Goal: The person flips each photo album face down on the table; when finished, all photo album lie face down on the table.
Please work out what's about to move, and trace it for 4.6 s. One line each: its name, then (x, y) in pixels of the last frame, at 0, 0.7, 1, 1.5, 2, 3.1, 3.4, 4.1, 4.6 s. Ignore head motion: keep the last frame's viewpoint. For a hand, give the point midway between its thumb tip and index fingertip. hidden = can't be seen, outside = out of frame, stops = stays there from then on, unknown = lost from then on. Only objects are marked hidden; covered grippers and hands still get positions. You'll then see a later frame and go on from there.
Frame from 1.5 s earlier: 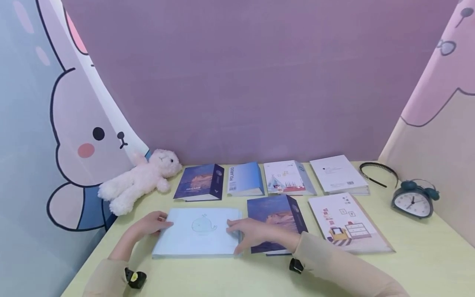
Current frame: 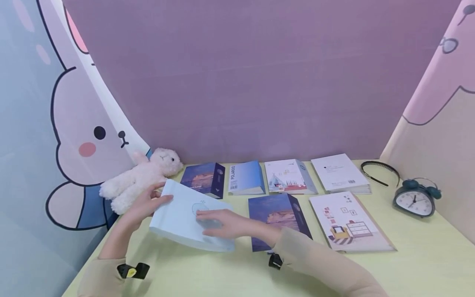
light blue photo album: (192, 219) (199, 222) (205, 218) (215, 203) (214, 201) (205, 224) stops
left hand: (167, 189) (178, 183) (185, 180) (203, 181) (216, 189) (220, 226) (216, 232) (197, 239) (197, 237)
right hand: (198, 225) (191, 200) (195, 194) (209, 173) (224, 169) (227, 212) (232, 223) (231, 233) (232, 236)

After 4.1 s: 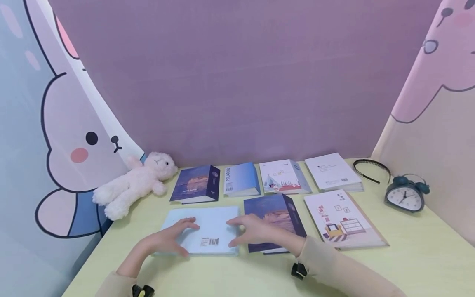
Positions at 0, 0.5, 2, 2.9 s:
left hand: (193, 242) (193, 240) (180, 200) (137, 192)
right hand: (227, 234) (228, 238) (263, 190) (356, 169)

